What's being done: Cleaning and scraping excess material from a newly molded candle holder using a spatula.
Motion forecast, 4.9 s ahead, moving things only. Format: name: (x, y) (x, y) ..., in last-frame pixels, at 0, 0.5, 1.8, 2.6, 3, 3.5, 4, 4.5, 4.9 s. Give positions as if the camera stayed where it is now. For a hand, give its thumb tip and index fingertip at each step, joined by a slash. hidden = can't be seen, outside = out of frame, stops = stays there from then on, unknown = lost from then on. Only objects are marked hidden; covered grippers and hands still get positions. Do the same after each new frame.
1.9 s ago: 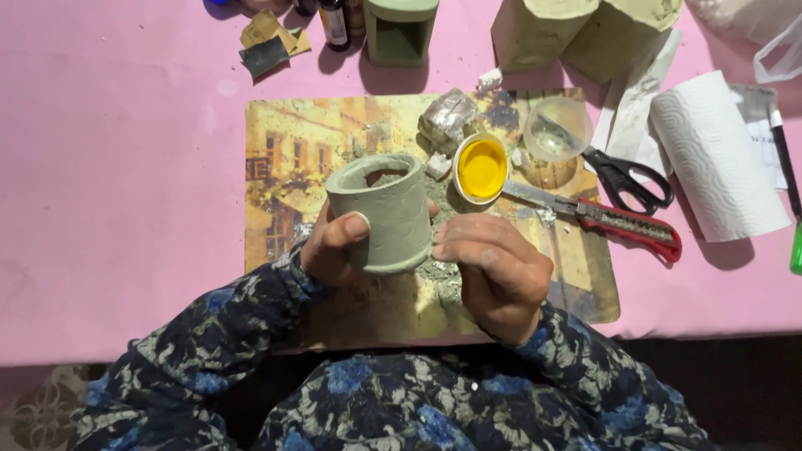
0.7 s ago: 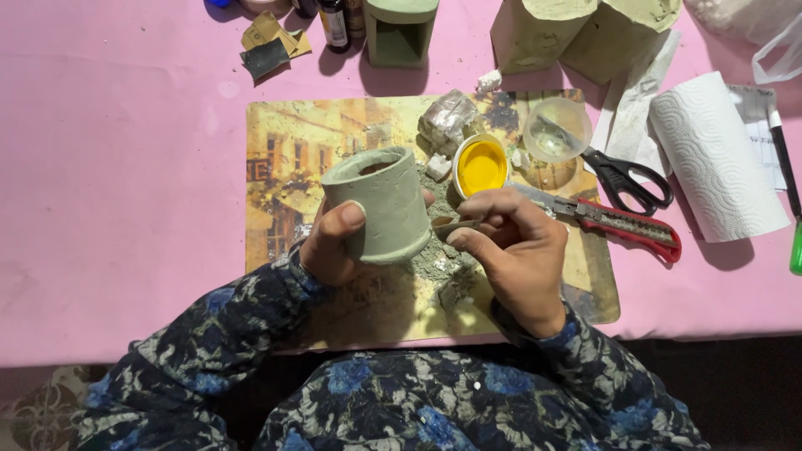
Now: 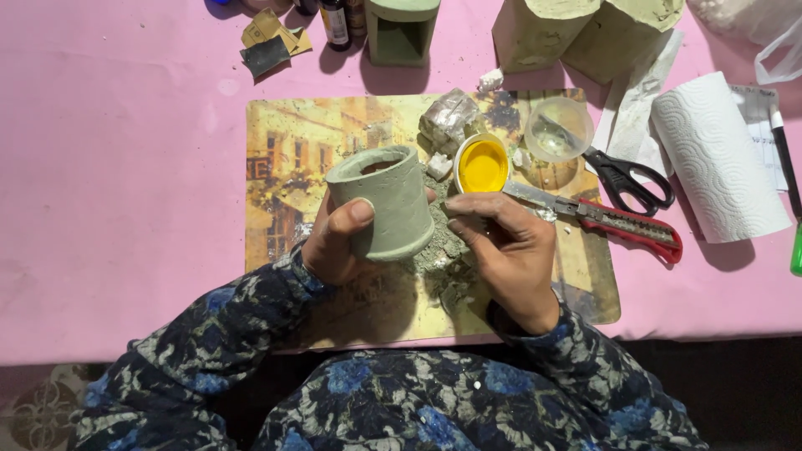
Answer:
gray-green cylindrical candle holder: (382, 203) (382, 205) (381, 206) (381, 205) (379, 199) (385, 197) (413, 216) (430, 215) (426, 223)
small folded sandpaper piece: (451, 210) (434, 229) (436, 228) (440, 212) (442, 206) (456, 191) (472, 175) (465, 184) (460, 195)
left hand: (366, 207)/(407, 162) (367, 205)/(407, 163) (371, 216)/(405, 163) (368, 214)/(401, 151) (366, 215)/(400, 152) (384, 216)/(411, 155) (421, 253)/(428, 176) (442, 271)/(426, 190) (431, 268)/(434, 178)
right hand: (456, 224)/(453, 207) (453, 231)/(442, 226) (464, 242)/(447, 225) (466, 238)/(447, 204) (454, 230)/(446, 197) (462, 275)/(435, 225) (487, 191)/(483, 168) (473, 216)/(472, 184) (473, 225)/(469, 195)

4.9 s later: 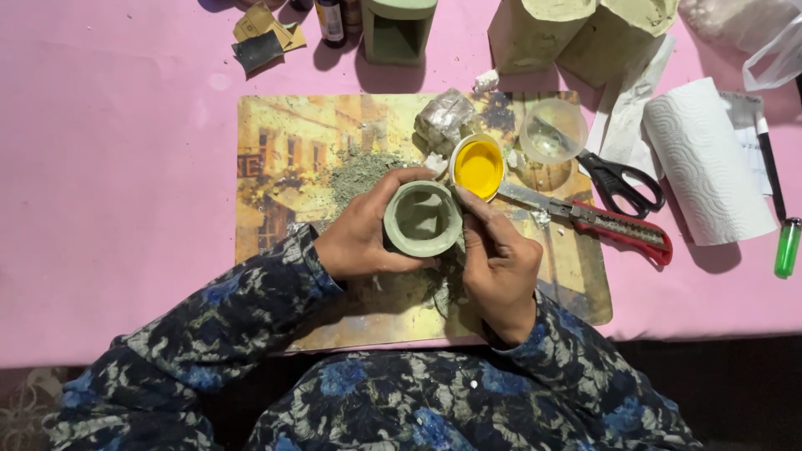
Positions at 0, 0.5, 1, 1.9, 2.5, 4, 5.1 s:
gray-green cylindrical candle holder: (422, 219) (418, 206) (364, 158) (403, 187) stops
small folded sandpaper piece: (456, 192) (488, 178) (463, 167) (432, 196) (420, 207) (413, 224) hidden
left hand: (427, 264)/(431, 175) (434, 258)/(424, 176) (385, 184)/(370, 124) (418, 241)/(412, 150) (413, 247)/(412, 156) stops
right hand: (469, 222)/(465, 192) (502, 191)/(500, 172) (478, 171)/(472, 156) (485, 206)/(443, 199) (448, 227)/(432, 213) (437, 245)/(423, 224) (494, 171)/(471, 136)

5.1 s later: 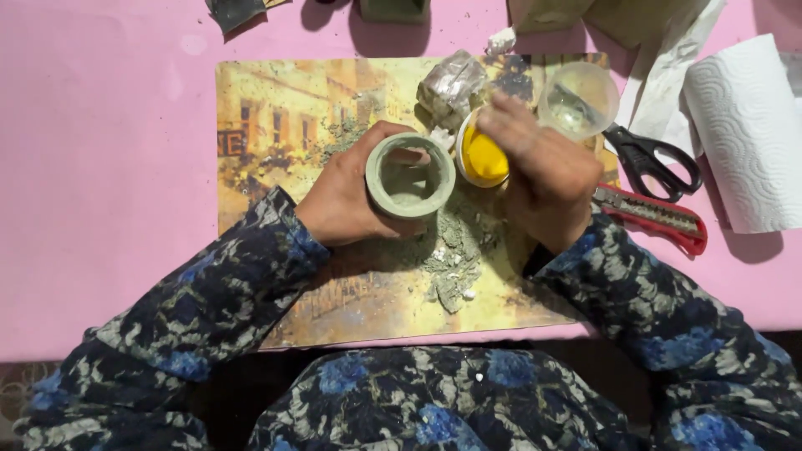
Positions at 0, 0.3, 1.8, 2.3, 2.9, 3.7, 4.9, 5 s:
red utility knife with long blade: (610, 202) (610, 202) (515, 196) (476, 152) (450, 131) (491, 151) (478, 166) (483, 169)
left hand: (421, 230)/(418, 141) (420, 232)/(419, 144) (439, 222)/(412, 138) (426, 236)/(422, 144) stops
right hand: (504, 155)/(482, 117) (496, 147)/(493, 113) (527, 218)/(516, 190) (490, 160)/(487, 155) (457, 121)/(469, 130) (502, 145)/(512, 161) (490, 161)/(505, 172) (495, 165)/(508, 176)

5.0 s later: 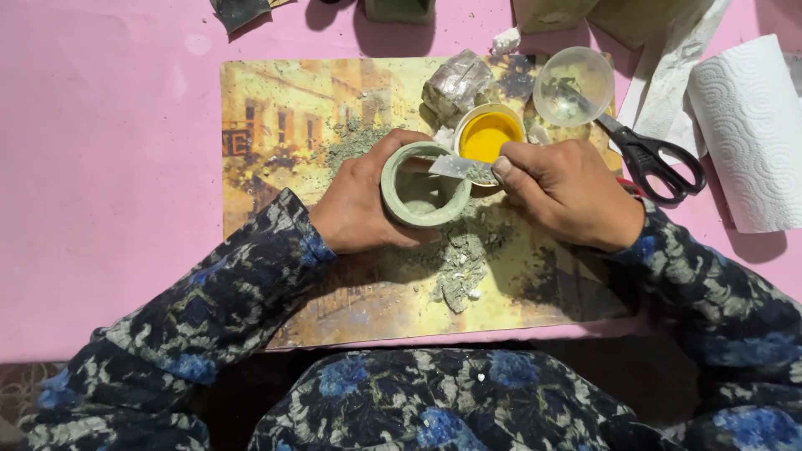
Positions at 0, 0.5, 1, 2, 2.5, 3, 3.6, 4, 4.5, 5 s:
red utility knife with long blade: (489, 173) (485, 151) (475, 168) (487, 179) (464, 154) (494, 190) (470, 184) (472, 151) (486, 187) (466, 185)
right hand: (500, 168)/(513, 178) (496, 145)/(510, 166) (487, 160)/(500, 176) (498, 173)/(515, 189) (475, 147)/(490, 164) (506, 188)/(518, 202) (483, 181)/(501, 198) (482, 144)/(499, 164) (498, 187)/(513, 202) (478, 186)/(499, 202)

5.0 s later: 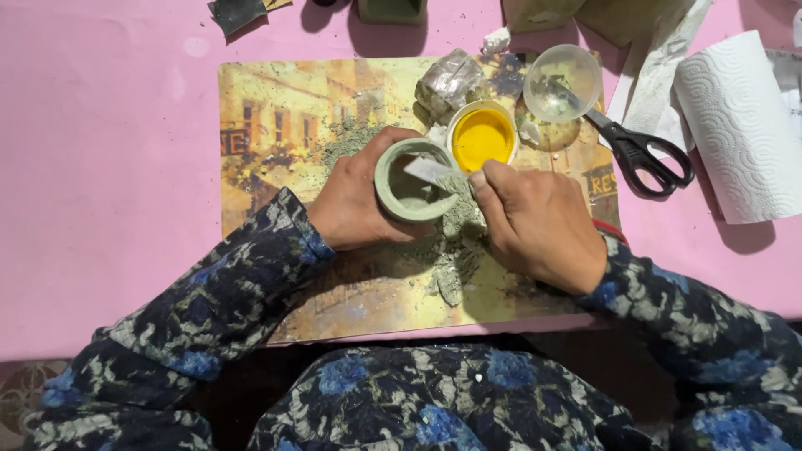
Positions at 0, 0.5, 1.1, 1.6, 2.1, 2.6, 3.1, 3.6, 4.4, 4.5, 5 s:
red utility knife with long blade: (462, 180) (453, 163) (458, 157) (477, 169) (466, 191) (455, 182) (462, 155) (489, 186) (481, 185) (475, 161) (472, 179)
right hand: (474, 182)/(495, 197) (465, 161)/(485, 178) (472, 153)/(492, 173) (489, 165)/(505, 182) (478, 193)/(495, 208) (469, 180)/(487, 198) (472, 151)/(491, 169) (502, 185)/(517, 202) (492, 180)/(514, 201) (486, 153)/(506, 177) (484, 178)/(502, 194)

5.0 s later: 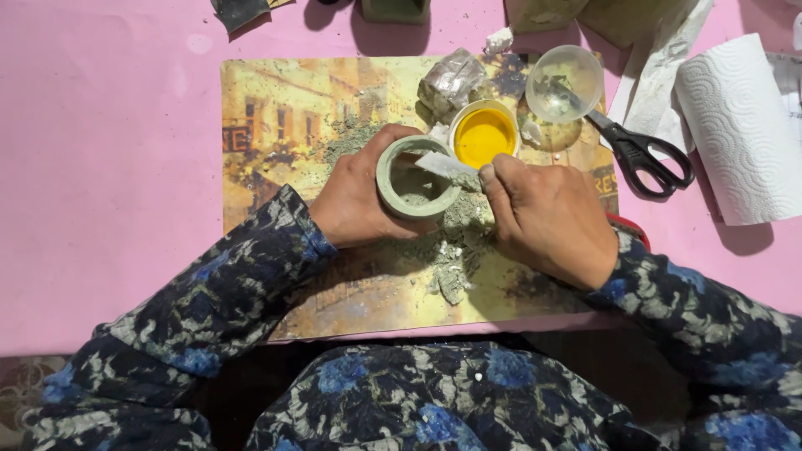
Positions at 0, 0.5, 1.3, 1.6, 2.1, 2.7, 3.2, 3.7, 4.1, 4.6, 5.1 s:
red utility knife with long blade: (472, 177) (489, 173) (473, 161) (459, 192) (458, 162) (472, 158) (462, 193) (459, 185) (457, 187) (453, 190) (451, 188)
right hand: (485, 175)/(503, 191) (500, 170)/(517, 186) (484, 156)/(501, 178) (472, 192)/(490, 209) (470, 157)/(488, 175) (486, 154)/(501, 176) (473, 193)/(492, 210) (471, 184)/(489, 201) (467, 183)/(488, 202) (464, 188)/(483, 205) (462, 187)/(476, 203)

